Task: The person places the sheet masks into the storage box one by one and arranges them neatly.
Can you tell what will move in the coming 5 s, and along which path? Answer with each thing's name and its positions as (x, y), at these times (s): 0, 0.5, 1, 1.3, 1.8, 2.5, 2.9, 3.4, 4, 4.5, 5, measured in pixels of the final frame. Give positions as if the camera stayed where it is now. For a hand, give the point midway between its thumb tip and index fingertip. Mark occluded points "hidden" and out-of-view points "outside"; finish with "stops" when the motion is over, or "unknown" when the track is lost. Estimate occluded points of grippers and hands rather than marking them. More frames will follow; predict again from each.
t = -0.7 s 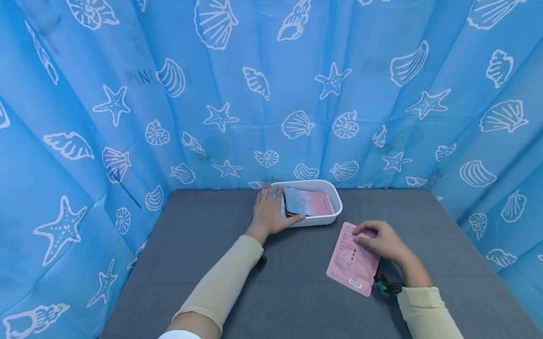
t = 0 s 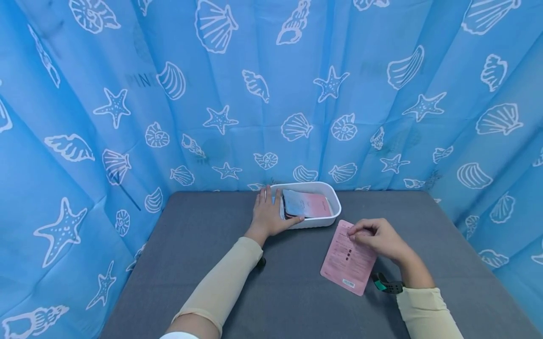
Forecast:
pink sheet mask packet: (350, 257) (341, 241) (342, 217) (341, 209) (341, 204) (328, 201) (320, 200) (315, 200) (310, 200) stops
right hand: (357, 236) (355, 221) (365, 204) (370, 200) (373, 202) (361, 205) (347, 206) (340, 207) (337, 209) (333, 212) (329, 213)

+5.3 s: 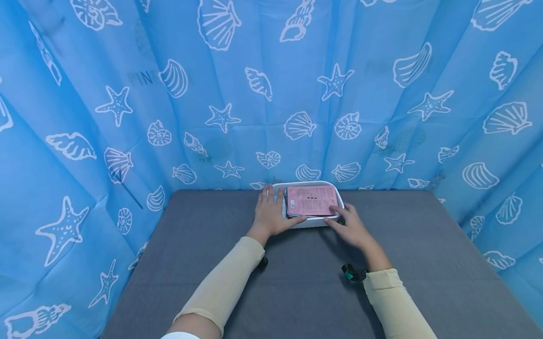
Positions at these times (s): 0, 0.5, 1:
right hand: (333, 212) (344, 203) unknown

